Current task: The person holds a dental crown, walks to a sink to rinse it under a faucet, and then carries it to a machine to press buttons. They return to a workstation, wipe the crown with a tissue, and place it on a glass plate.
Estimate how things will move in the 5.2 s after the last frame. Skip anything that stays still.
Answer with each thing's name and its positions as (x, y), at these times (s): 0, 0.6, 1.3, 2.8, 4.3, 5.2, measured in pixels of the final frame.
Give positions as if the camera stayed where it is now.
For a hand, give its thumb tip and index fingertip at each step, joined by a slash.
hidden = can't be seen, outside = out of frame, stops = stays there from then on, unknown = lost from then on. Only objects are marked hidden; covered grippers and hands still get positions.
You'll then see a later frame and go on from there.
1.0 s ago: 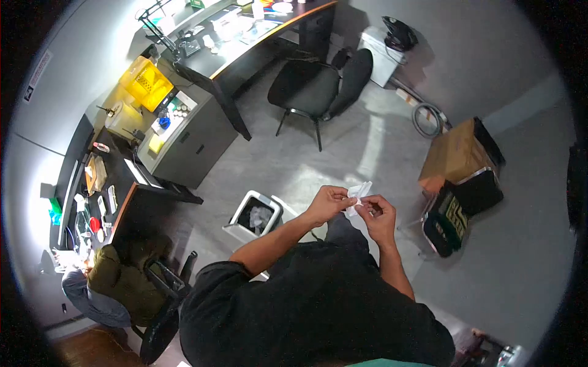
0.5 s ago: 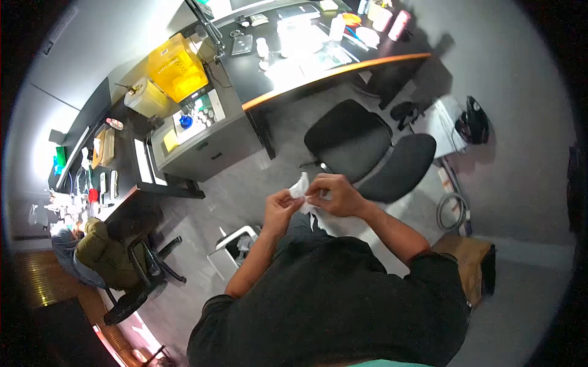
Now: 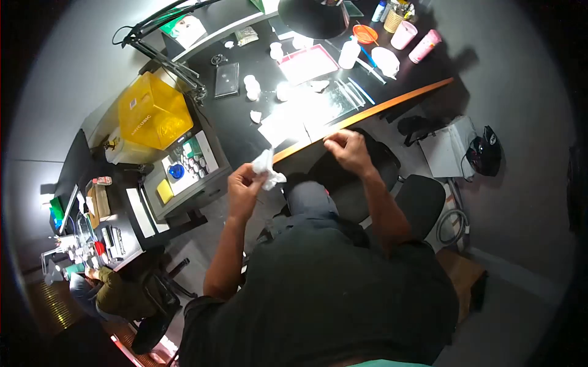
large white tissue: (266, 170) (252, 143) (285, 138) (325, 103) (305, 116) (309, 124)
left hand: (266, 175)/(266, 172) (250, 147)/(249, 144) (287, 146)/(278, 139) (326, 107)/(323, 105) (304, 120)/(300, 114) (306, 128)/(302, 124)
right hand: (328, 142)/(328, 140) (318, 87)/(317, 85) (325, 84)/(324, 80) (334, 100)/(334, 99) (316, 110)/(315, 108) (317, 124)/(317, 121)

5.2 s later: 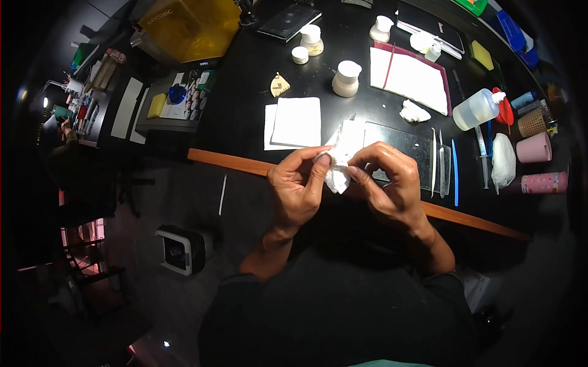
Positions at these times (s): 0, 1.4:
large white tissue: (341, 158) (354, 151)
small dental crown: (338, 162) (355, 129)
left hand: (330, 160)/(328, 146) (349, 134)/(350, 122)
right hand: (354, 170)/(359, 165) (370, 137)/(365, 134)

